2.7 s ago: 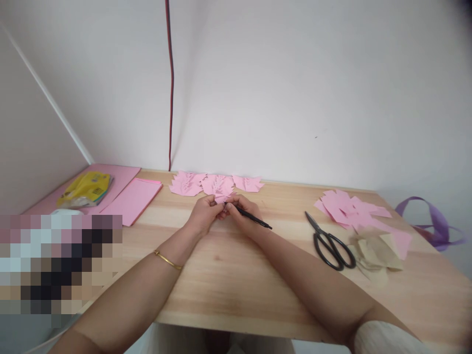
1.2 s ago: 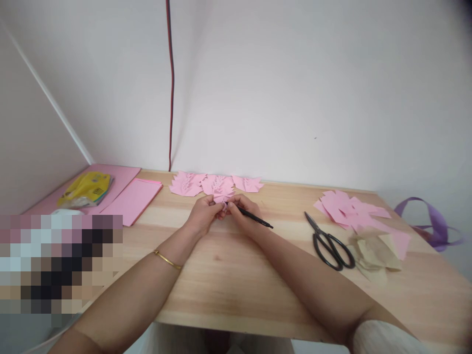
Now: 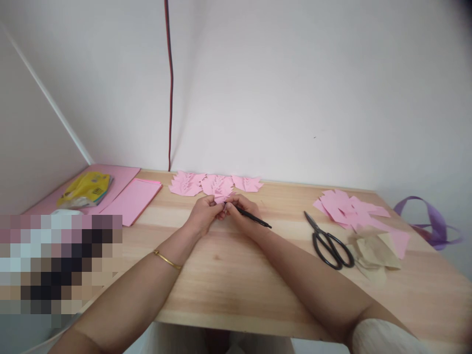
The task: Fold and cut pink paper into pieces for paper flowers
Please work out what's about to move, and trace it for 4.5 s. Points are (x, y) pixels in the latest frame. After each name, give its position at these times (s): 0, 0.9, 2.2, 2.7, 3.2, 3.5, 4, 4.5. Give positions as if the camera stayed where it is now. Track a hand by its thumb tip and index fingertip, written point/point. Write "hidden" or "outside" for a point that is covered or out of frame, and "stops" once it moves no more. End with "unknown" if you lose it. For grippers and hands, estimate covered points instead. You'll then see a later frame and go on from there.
black pen: (249, 215) (249, 215) (222, 239) (266, 211) (304, 212) stops
left hand: (228, 205)/(225, 205) (227, 205)/(224, 205) (220, 199)/(214, 201) (218, 200)/(213, 201) (224, 203)/(221, 202) (227, 204)/(226, 202) (221, 196)/(218, 198) (210, 188)/(206, 195)
right hand: (228, 205)/(226, 204) (228, 206)/(226, 204) (235, 223)/(227, 223) (269, 229)/(270, 218) (251, 209)/(255, 204) (229, 198)/(234, 204) (232, 197)/(236, 203) (242, 188)/(242, 196)

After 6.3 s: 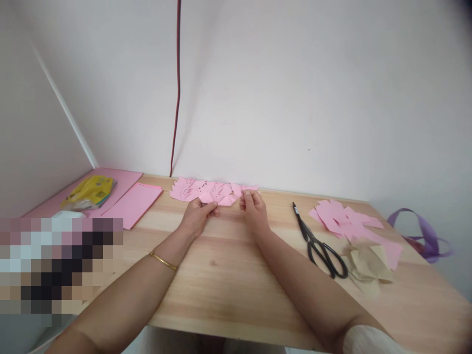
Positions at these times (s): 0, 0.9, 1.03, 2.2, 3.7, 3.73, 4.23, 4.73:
small pink paper leaf cutout: (218, 196) (219, 197) (220, 200) (249, 194) (243, 192) (241, 192) (247, 192) (247, 192)
left hand: (219, 203)/(214, 203) (220, 204)/(214, 205) (223, 206)/(218, 207) (230, 216)/(229, 214) (228, 218)/(229, 217) (228, 218)/(229, 217) (219, 207)/(221, 212) (163, 197)/(146, 193)
right hand: (245, 193)/(241, 196) (248, 194)/(244, 198) (243, 197)/(239, 195) (257, 194)/(254, 196) (250, 196)/(248, 197) (249, 197)/(247, 199) (234, 232)/(237, 233) (235, 233)/(234, 224)

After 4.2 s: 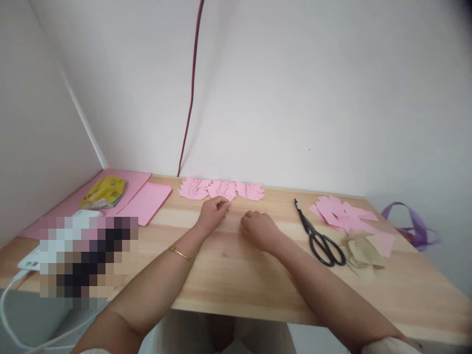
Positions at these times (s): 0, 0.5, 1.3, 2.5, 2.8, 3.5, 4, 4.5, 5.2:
rectangular pink paper sheet: (146, 203) (150, 198) (145, 197) (244, 211) (246, 208) (251, 191) (228, 200) (233, 203) (231, 197)
left hand: (229, 204)/(230, 209) (175, 195)/(159, 192) (155, 202)/(153, 203) (235, 197)/(237, 205) (237, 210)/(229, 211) (219, 198)/(237, 192) (227, 198)/(228, 189) (232, 203)/(237, 196) (241, 208)/(240, 203)
right hand: (242, 226)/(245, 227) (243, 227)/(242, 219) (243, 228)/(242, 219) (259, 209)/(253, 209) (264, 205)/(258, 204) (268, 200)/(267, 202) (264, 208)/(266, 190) (259, 217)/(253, 215) (256, 210)/(256, 212)

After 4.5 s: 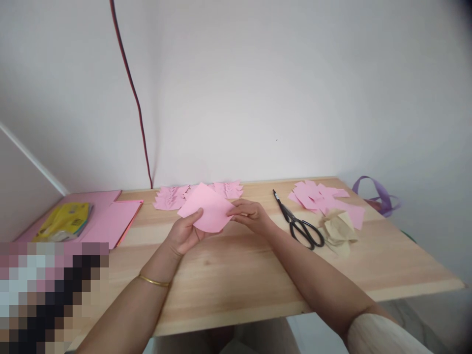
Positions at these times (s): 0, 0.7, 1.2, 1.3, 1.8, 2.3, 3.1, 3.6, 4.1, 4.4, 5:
rectangular pink paper sheet: (206, 208) (204, 203) (203, 204) (203, 207) (199, 204) (200, 203) (196, 205) stops
left hand: (204, 209)/(210, 200) (214, 213)/(214, 207) (216, 215)/(215, 209) (219, 217)/(217, 212) (214, 213)/(210, 209) (215, 214)/(212, 208) (215, 213)/(212, 210) (215, 213)/(213, 211) (213, 212)/(209, 210) stops

